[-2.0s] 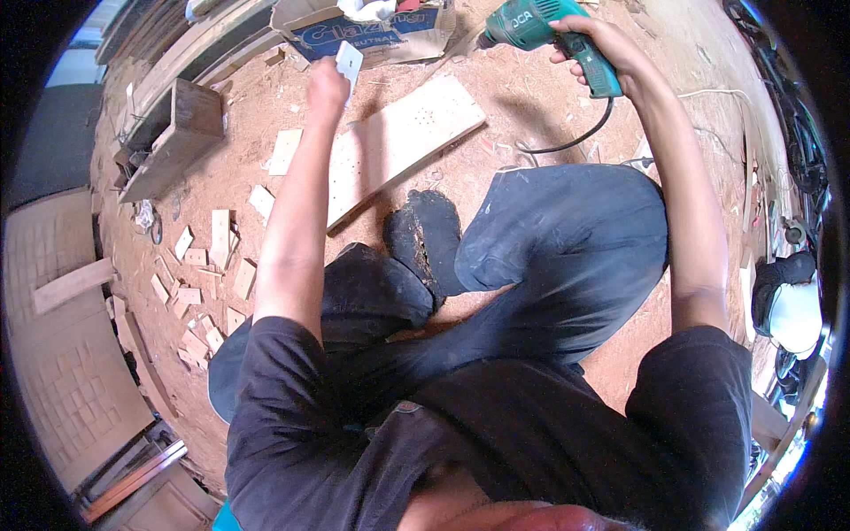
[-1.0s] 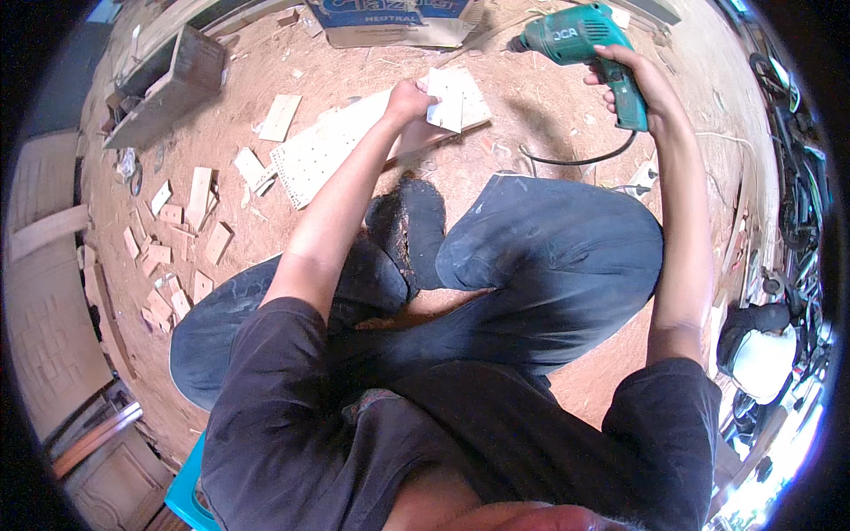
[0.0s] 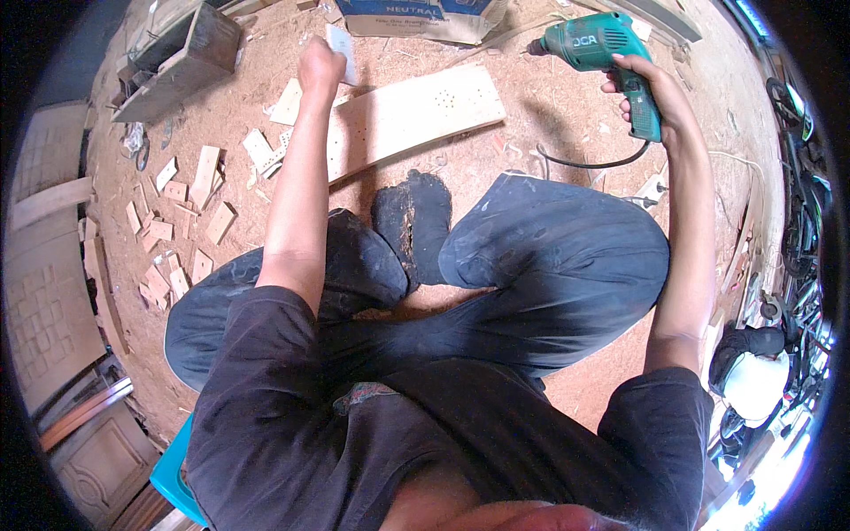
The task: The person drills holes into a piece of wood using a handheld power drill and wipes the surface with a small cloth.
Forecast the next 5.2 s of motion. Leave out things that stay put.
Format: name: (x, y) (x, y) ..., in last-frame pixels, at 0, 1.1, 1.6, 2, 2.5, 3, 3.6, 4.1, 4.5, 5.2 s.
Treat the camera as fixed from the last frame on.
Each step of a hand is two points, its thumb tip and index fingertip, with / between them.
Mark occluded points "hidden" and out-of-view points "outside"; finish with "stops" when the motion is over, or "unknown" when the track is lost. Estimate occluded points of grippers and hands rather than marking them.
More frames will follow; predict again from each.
green corded power drill: (600, 44) (573, 64) (517, 82) (512, 76) (498, 75) (486, 79) (484, 80) (494, 74) (479, 80) (481, 77)
small thin pale wood piece: (341, 53) (416, 79) (384, 135) (395, 139) (398, 135) stops
left hand: (343, 56)/(334, 54) (408, 74)/(398, 68) (366, 136)/(377, 121) (375, 150)/(380, 136) (383, 151)/(381, 142) stops
right hand: (618, 57)/(611, 69) (590, 79)/(590, 92) (537, 94)/(541, 108) (534, 93)/(535, 102) (521, 90)/(523, 100) (508, 95)/(514, 104) (506, 93)/(515, 106) (510, 75)/(511, 96) (498, 88)/(505, 104) (500, 87)/(509, 101)

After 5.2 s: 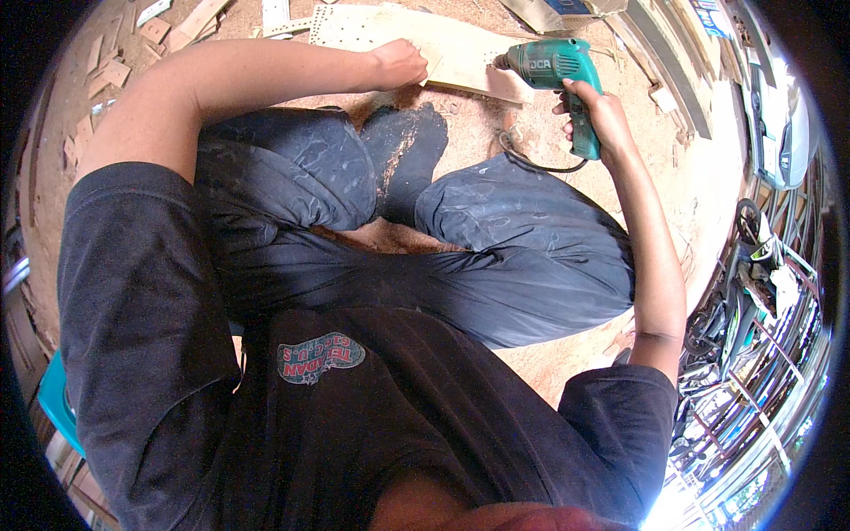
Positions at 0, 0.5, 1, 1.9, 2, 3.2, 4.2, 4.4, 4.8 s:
right hand: (568, 83)/(563, 97) (568, 82)/(562, 97) (567, 83)/(562, 98) (556, 84)/(555, 102) (557, 83)/(557, 102) (560, 82)/(565, 99) (555, 82)/(565, 103) (554, 82)/(563, 102) (548, 84)/(557, 102)

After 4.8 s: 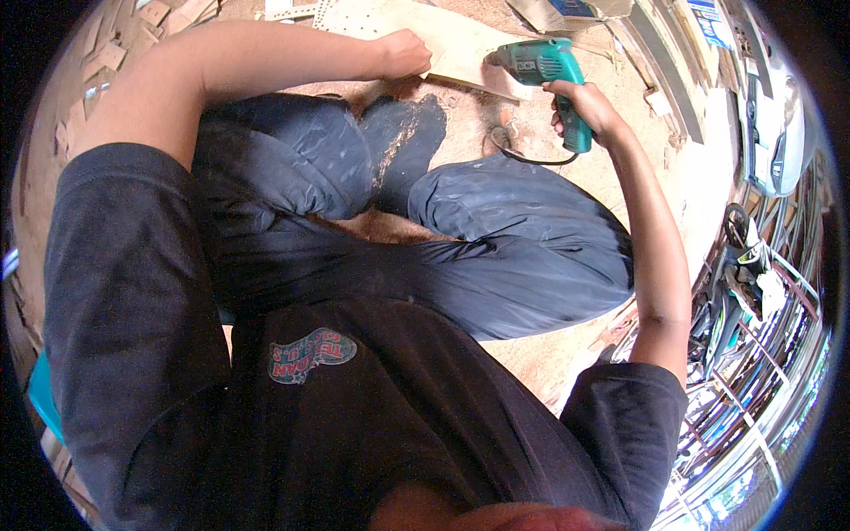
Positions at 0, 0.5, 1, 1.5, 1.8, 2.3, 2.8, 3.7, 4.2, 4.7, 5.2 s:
green corded power drill: (545, 62) (543, 60) (577, 62) (605, 84) (603, 86) (577, 72) (565, 67) (551, 72) (548, 64) (526, 78) (538, 71)
right hand: (546, 83)/(554, 100) (553, 84)/(554, 93) (591, 81)/(586, 95) (608, 93)/(602, 106) (611, 95)/(607, 110) (581, 86)/(576, 99) (567, 83)/(565, 96) (552, 96)/(560, 110) (550, 91)/(563, 109) (540, 93)/(548, 105) (536, 93)/(543, 103)

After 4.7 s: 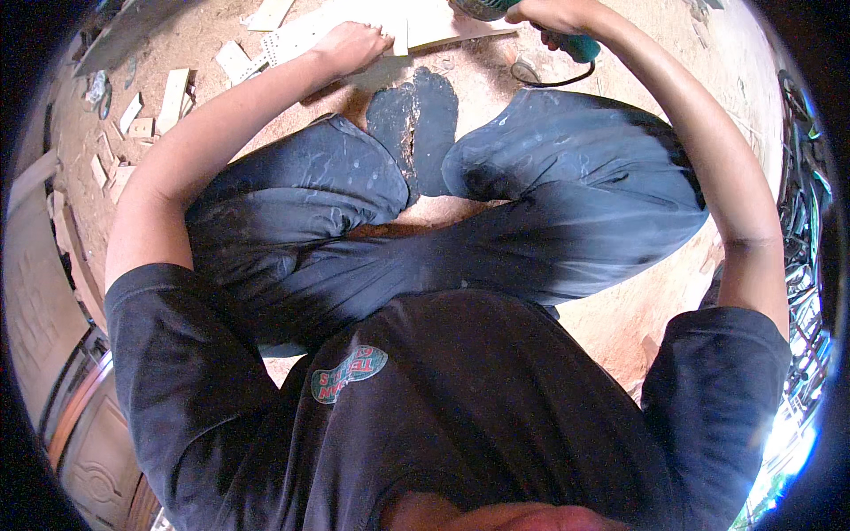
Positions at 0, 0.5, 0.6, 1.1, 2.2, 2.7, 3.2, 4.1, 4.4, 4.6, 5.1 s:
green corded power drill: (491, 8) outside outside outside outside outside outside outside outside outside outside
small thin pale wood piece: (393, 33) (395, 30) (396, 29) (388, 33) (416, 1) outside (452, 1) outside (441, 5) (480, 7) outside
left hand: (375, 48)/(383, 38) (376, 48)/(379, 40) (375, 48)/(380, 39) (369, 51)/(375, 41) outside outside outside outside outside outside outside
right hand: (514, 16)/(532, 24) (511, 18)/(528, 24) (509, 19)/(529, 26) (515, 16)/(534, 20) outside outside/(616, 4) outside/(608, 3) outside/(606, 15) (598, 0)/(602, 14) outside/(607, 13) outside/(586, 11)

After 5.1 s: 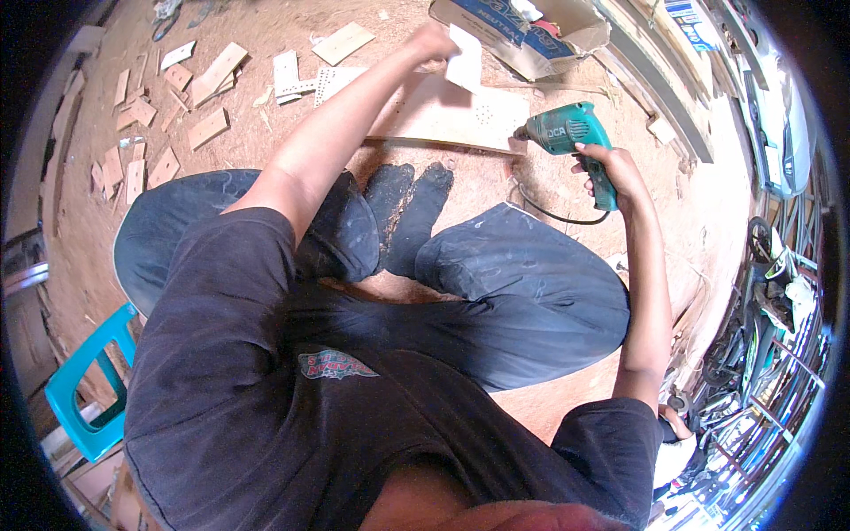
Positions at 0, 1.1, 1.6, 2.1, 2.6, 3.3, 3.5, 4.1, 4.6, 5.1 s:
green corded power drill: (568, 130) (571, 143) (563, 145) (555, 145) (554, 137) (550, 118) stops
small thin pale wood piece: (464, 58) (389, 115) (387, 113) (400, 106) (413, 107) stops
left hand: (465, 55)/(448, 54) (375, 125)/(386, 118) (385, 121)/(389, 115) (390, 128)/(398, 114) (405, 129)/(404, 120) (411, 131)/(397, 122) (410, 131)/(397, 122) (407, 131)/(399, 121) (407, 131)/(399, 120) (394, 136)/(403, 118)
right hand: (582, 147)/(582, 160) (580, 155)/(572, 167) (575, 173)/(569, 177) (567, 172)/(559, 181) (566, 155)/(558, 170) (564, 140)/(554, 155) (564, 141)/(553, 156) (562, 140)/(553, 158) (558, 141)/(553, 163) (556, 143)/(553, 164)

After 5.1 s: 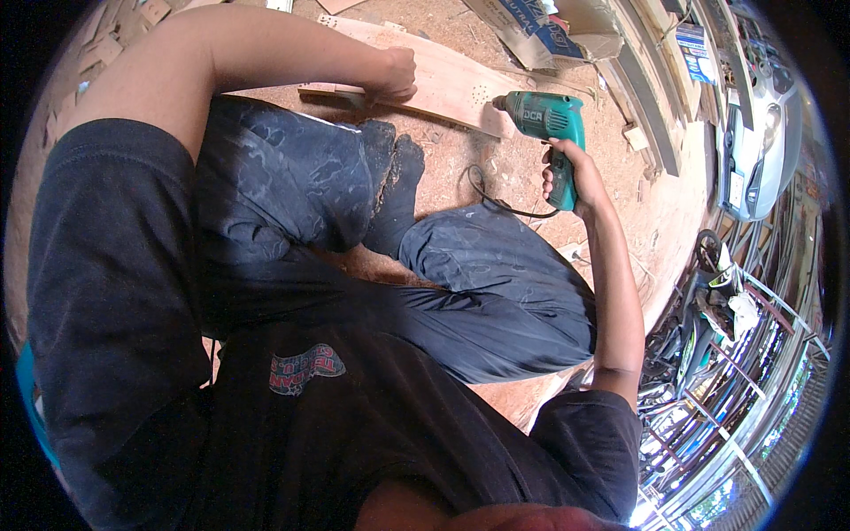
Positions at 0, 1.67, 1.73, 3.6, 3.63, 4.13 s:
green corded power drill: (547, 115) (537, 114) (538, 115) (592, 134) (598, 134) (635, 183)
small thin pale wood piece: (409, 73) (409, 74) (410, 74) (383, 50) (374, 48) (419, 72)
left hand: (378, 100)/(391, 83) (400, 95)/(388, 83) (399, 95)/(388, 83) (383, 80)/(377, 64) (379, 77)/(374, 58) (400, 73)/(400, 63)
right hand: (555, 141)/(546, 158) (544, 140)/(540, 157) (544, 141)/(540, 157) (603, 154)/(584, 162) (613, 158)/(592, 166) (652, 202)/(621, 194)

